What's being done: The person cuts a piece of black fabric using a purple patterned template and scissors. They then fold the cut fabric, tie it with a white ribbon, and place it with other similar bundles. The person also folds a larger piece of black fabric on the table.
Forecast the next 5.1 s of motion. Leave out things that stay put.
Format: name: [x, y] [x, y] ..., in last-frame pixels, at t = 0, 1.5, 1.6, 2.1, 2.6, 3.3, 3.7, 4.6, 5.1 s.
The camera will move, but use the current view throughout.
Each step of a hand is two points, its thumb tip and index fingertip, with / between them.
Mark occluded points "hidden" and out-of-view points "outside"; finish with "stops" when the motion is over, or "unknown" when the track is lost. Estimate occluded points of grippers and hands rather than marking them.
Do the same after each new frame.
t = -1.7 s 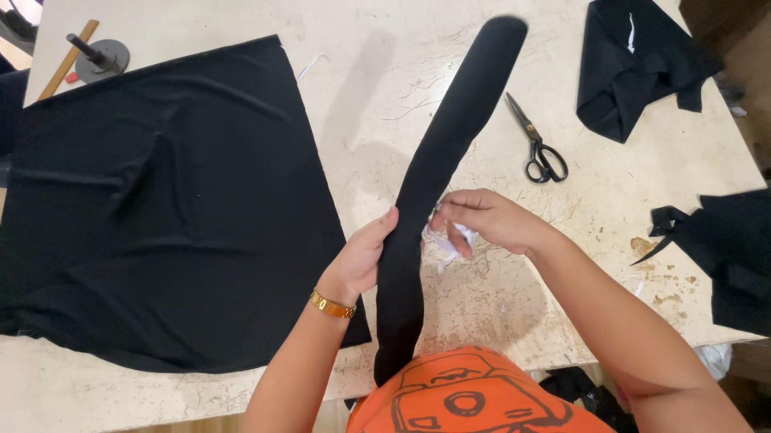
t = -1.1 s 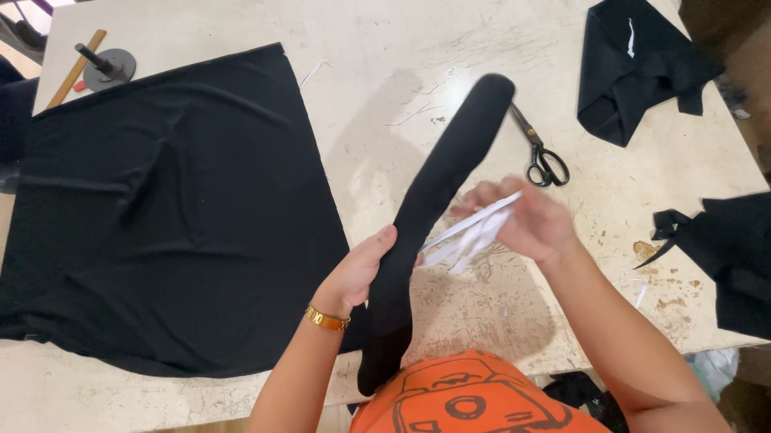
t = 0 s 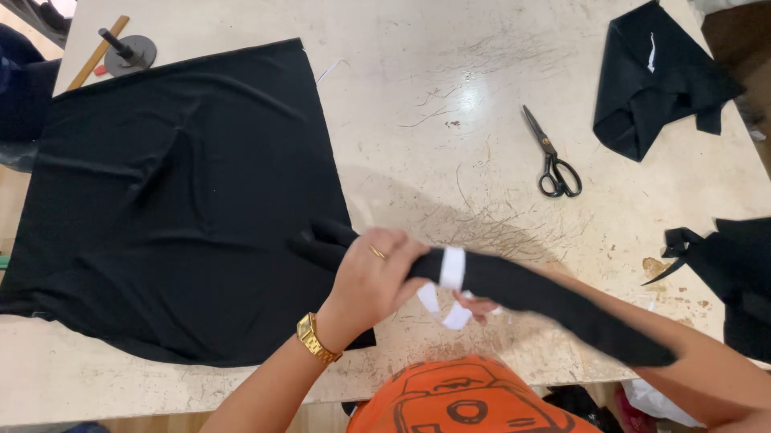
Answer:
rolled black fabric bundle: [464, 269] [435, 261] [433, 264] [434, 263] [428, 264] [451, 273] [451, 279] [448, 284] [440, 282]
white ribbon: [453, 274] [436, 246] [438, 257] [434, 257] [430, 260] [451, 272] [467, 261] [452, 265] [437, 259]
left hand: [432, 278]/[423, 244] [449, 278]/[442, 265] [446, 273]/[440, 268] [435, 269]/[435, 269] [434, 273]/[438, 271] [409, 304]/[399, 315] [481, 277]/[472, 247] [447, 272]/[440, 286] [443, 285]/[438, 282]
right hand: [455, 282]/[456, 295] [440, 272]/[442, 270] [439, 264]/[437, 262] [440, 250]/[442, 243] [446, 275]/[452, 277] [468, 254]/[469, 260] [458, 274]/[455, 273] [479, 253]/[487, 241] [442, 275]/[432, 266]

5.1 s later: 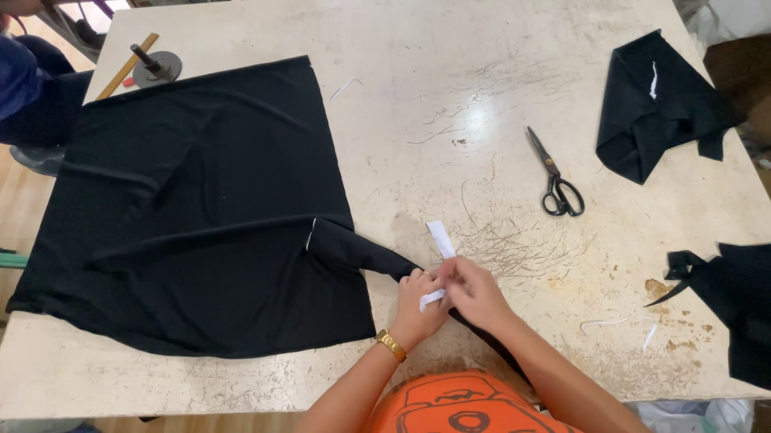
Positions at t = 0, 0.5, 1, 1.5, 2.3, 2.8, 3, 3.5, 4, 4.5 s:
rolled black fabric bundle: [443, 293] [442, 291] [445, 292] [447, 295] [456, 287] [509, 288] [594, 254] [606, 211] [596, 221] [596, 221]
white ribbon: [441, 271] [438, 279] [453, 285] [454, 285] [457, 286] [504, 285] [597, 252] [609, 205] stops
left hand: [446, 297]/[441, 293] [450, 286]/[443, 290] [453, 299]/[446, 292] [450, 288]/[443, 296] [445, 309]/[437, 309] [367, 294]/[343, 273] [353, 314]/[321, 287] [354, 341]/[321, 315] [370, 332]/[351, 301] [402, 372]/[387, 334]
right hand: [445, 286]/[436, 276] [455, 297]/[453, 295] [454, 296]/[451, 289] [457, 293]/[449, 289] [471, 275]/[477, 275] [522, 314]/[517, 289] [604, 285]/[606, 264] [597, 231]/[617, 218] [702, 354]/[700, 344] outside

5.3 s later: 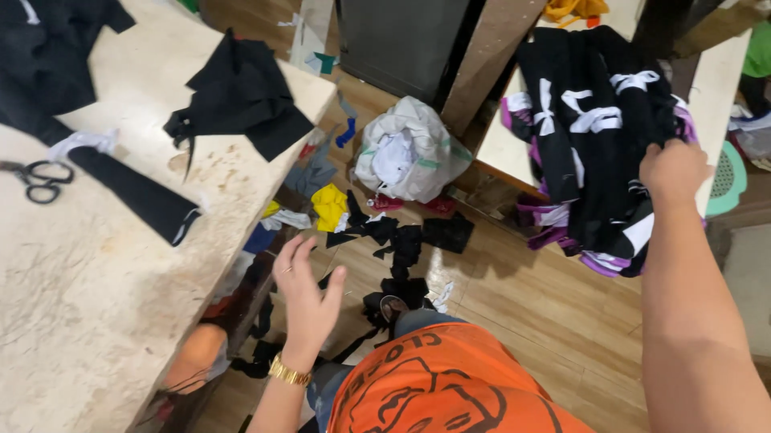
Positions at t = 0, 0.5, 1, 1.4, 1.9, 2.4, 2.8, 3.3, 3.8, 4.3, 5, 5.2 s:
slim black bundle with white tie: [669, 126] [500, 207] [483, 211] [484, 228] [443, 195] [349, 199] outside outside outside [17, 206] hidden hidden
black bundle with pale panel: [644, 168] [644, 168] [678, 146] [506, 218] [462, 196] [368, 180] [28, 235] outside outside [169, 257] stops
short black bundle with white tie: hidden hidden hidden hidden [505, 161] [501, 111] [253, 29] outside [116, 222] [142, 223] stops
pair of black bundles with white ties: [614, 108] [614, 108] [614, 108] [614, 108] [614, 108] [614, 108] hidden hidden hidden hidden [623, 130] [635, 127]
left hand: [340, 269]/[315, 241] [499, 168]/[489, 169] [512, 167]/[462, 155] [521, 203]/[494, 179] [471, 200]/[447, 171] [365, 199]/[334, 158] [44, 261]/outside outside outside [78, 205]/outside [298, 200]/[239, 174] [351, 196]/[305, 159]
right hand: [655, 144]/[666, 153] [553, 256]/[551, 250] [681, 154]/[703, 154] [528, 252]/[530, 235] [515, 193]/[532, 180] [517, 109]/[524, 106] [266, 44]/[265, 24] outside [138, 248]/[137, 218] [359, 214]/[363, 197] [591, 178]/[649, 163] [620, 164]/[653, 159]

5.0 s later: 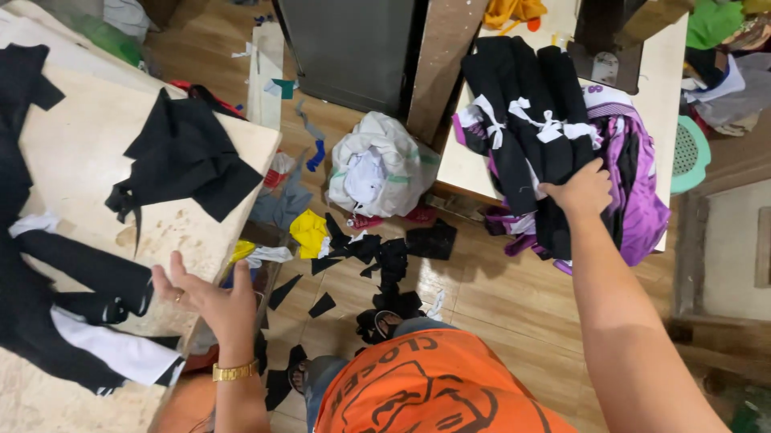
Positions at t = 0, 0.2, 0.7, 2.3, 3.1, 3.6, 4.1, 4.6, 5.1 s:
pair of black bundles with white ties: [566, 138] [576, 132] [513, 154] outside outside outside outside outside [12, 277]
long black bundle with white tie: [506, 126] [506, 126] [506, 126] outside [89, 200] stops
small black bundle with white bow: hidden hidden hidden [482, 136] [482, 136] [502, 126] [297, 104] outside outside
left hand: [245, 263]/[175, 251] [300, 249]/[243, 224] [490, 220]/[467, 180] [39, 297]/outside outside outside outside outside outside
right hand: [545, 186]/[597, 165] [572, 168]/[603, 159] [501, 220]/[519, 195] [451, 33]/[450, 29] [295, 183]/[292, 151] [528, 149]/[541, 152] [318, 114]/[335, 108] outside outside

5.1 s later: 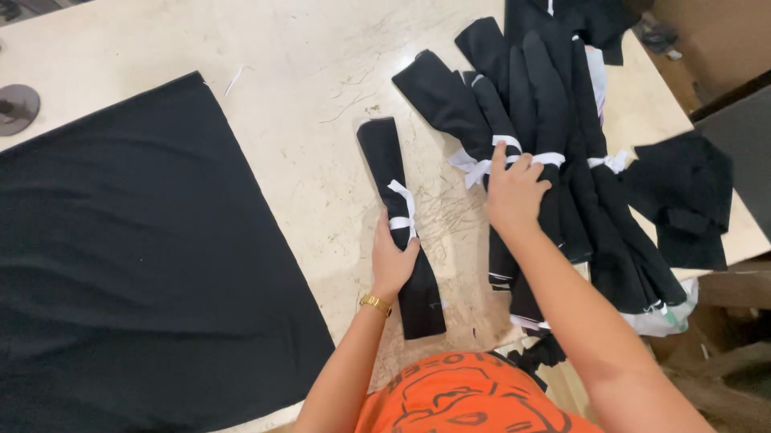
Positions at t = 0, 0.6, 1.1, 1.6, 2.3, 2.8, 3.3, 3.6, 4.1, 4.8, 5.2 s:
black scissors: hidden hidden hidden [474, 121] [474, 121] [474, 121] [474, 121] [472, 119] [426, 172] [367, 242] [377, 251]
slim black bundle with white tie: [479, 178] [479, 178] [499, 157] [603, 130] [599, 138] [609, 138] [597, 150] stops
pair of black bundles with white ties: [525, 166] [586, 164] [573, 154] [573, 154] [519, 172] hidden hidden hidden hidden hidden hidden
small black bundle with white bow: [402, 226] [406, 225] [403, 228] [401, 228] [402, 225] [402, 225] [401, 228] [402, 228] [351, 245] [444, 219] [489, 195]
left hand: [418, 237]/[384, 208] [416, 238]/[388, 211] [415, 242]/[387, 214] [414, 243]/[387, 215] [417, 240]/[386, 210] [413, 241]/[386, 214] [414, 243]/[386, 215] [416, 240]/[386, 212] [361, 254]/[332, 232] [426, 260]/[413, 236] [351, 316]/[325, 292]
right hand: [498, 197]/[504, 144] [568, 180]/[614, 124] [495, 171]/[502, 157] [588, 137]/[597, 140] [483, 200]/[507, 150] [614, 139]/[645, 81] [543, 158]/[584, 109] [472, 140]/[486, 139] [417, 202]/[428, 172] [447, 231]/[445, 221] [482, 225]/[498, 202]

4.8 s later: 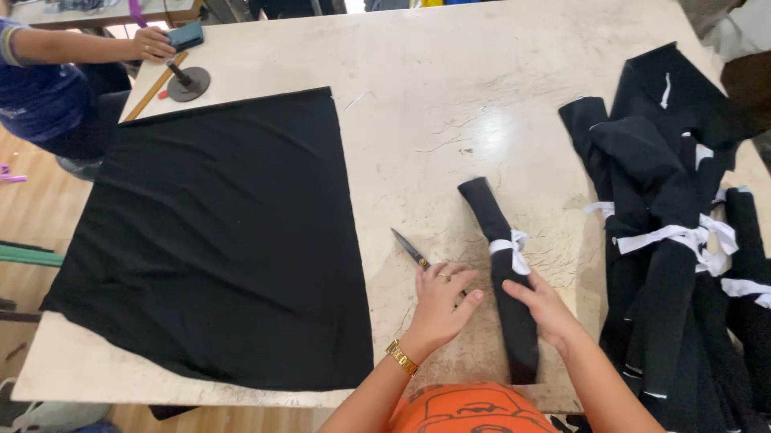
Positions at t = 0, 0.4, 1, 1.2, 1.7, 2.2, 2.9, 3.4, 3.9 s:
slim black bundle with white tie: [678, 243] [678, 243] [678, 243] [678, 243] [678, 243] [678, 243] [685, 242] [690, 234] [692, 198]
small black bundle with white bow: [508, 265] [556, 257] [575, 257] [579, 262] [578, 262] [580, 254] [548, 229] stops
left hand: [482, 296]/[474, 272] [396, 327]/[380, 297] [327, 338]/[308, 321] [341, 335]/[323, 316] [420, 311]/[407, 288] [469, 327]/[465, 305] stops
right hand: [508, 277]/[507, 268] [541, 284]/[563, 268] [559, 284]/[581, 270] [557, 289]/[589, 259] [439, 328]/[442, 284] [552, 281]/[577, 247] [668, 243]/[706, 240] [590, 228]/[618, 221] [657, 209]/[709, 194]

